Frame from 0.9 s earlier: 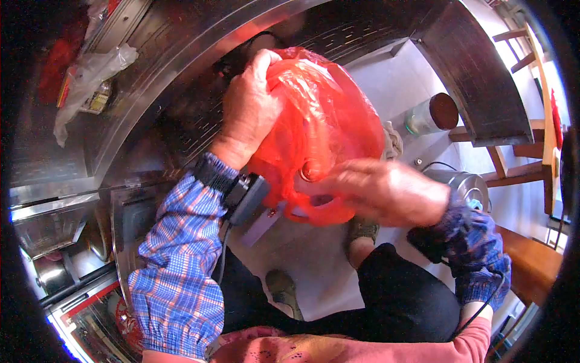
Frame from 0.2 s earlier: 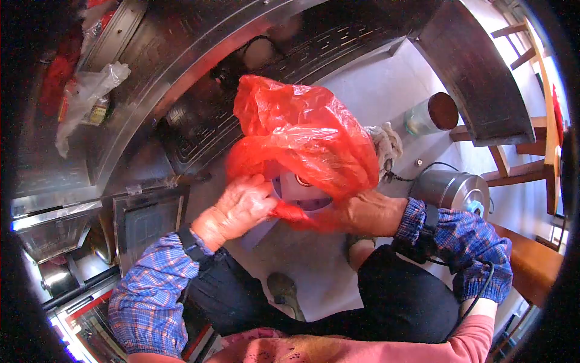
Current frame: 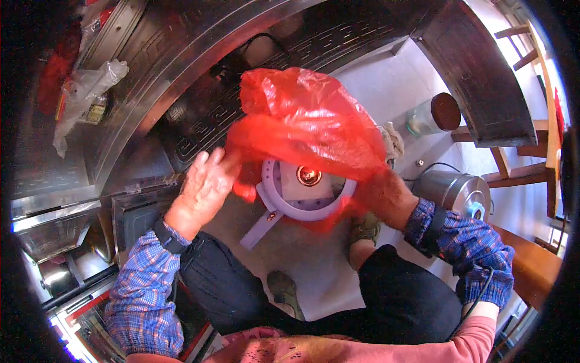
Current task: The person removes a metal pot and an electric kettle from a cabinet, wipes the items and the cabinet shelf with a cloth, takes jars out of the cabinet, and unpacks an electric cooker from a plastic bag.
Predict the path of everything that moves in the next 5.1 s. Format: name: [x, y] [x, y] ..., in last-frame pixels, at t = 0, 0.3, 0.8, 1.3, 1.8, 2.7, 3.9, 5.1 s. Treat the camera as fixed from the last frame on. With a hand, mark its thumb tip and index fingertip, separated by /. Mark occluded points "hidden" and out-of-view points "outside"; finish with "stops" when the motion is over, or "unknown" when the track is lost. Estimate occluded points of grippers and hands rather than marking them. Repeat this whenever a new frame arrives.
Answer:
red plastic bag: [306, 127] [321, 112] [338, 108] [344, 117] [331, 110] stops
purple-rimmed glass lid with copper knob: [308, 177] [308, 177] [308, 177] [308, 177] [307, 175] [415, 133] [360, 213] [411, 183]
purple steamer tray with booklet and cord: [306, 184] [306, 184] [306, 184] [306, 184] [306, 184] [308, 174] [254, 178] [311, 177]
left hand: [233, 181]/[238, 170] [277, 143]/[276, 118] [315, 124]/[315, 120] [288, 137]/[292, 120] [268, 149]/[268, 143] [270, 177]/[272, 164] [215, 178]/[215, 169] [268, 169]/[263, 153]
right hand: [370, 181]/[352, 163] [382, 174]/[379, 169] [370, 152]/[358, 126] [371, 158]/[367, 147] [308, 176]/[308, 167] [418, 136]/[411, 123] [367, 190]/[362, 196] [426, 169]/[417, 169]

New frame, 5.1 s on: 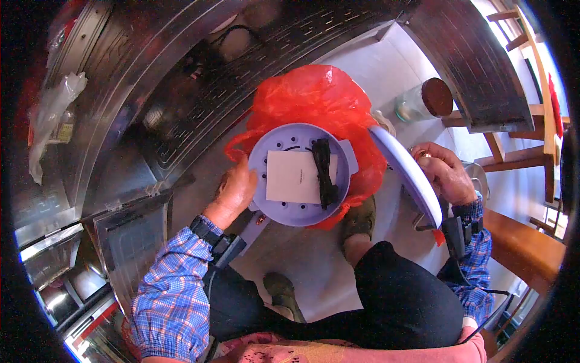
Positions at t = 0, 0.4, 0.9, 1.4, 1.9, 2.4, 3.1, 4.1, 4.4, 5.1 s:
red plastic bag: [315, 104] [315, 104] [315, 104] [315, 104] [315, 104] [315, 104] [315, 104] [304, 111] [314, 106] [288, 201]
purple-rimmed glass lid with copper knob: [407, 175] [413, 150] [390, 148] [291, 175] [285, 159] [293, 169] [300, 182] stops
purple steamer tray with booklet and cord: [299, 175] [301, 175] [299, 173] [288, 179] [290, 183] [296, 183] [302, 184] stops
left hand: [252, 170]/[246, 152] [250, 166]/[249, 149] [253, 170]/[247, 153] [245, 184]/[252, 186] [256, 202]/[263, 202] [277, 224]/[278, 217] [284, 228]/[284, 233] [224, 153]/[222, 130] [231, 130]/[235, 124] [251, 264]/[244, 258]
right hand: [423, 161]/[412, 161] [427, 146]/[409, 134] [409, 137]/[395, 127] [296, 181]/[294, 165] [303, 165]/[307, 144] [310, 179]/[309, 154] [300, 190]/[304, 176] [331, 128]/[330, 113] [357, 138]/[363, 97] [345, 242]/[334, 237]

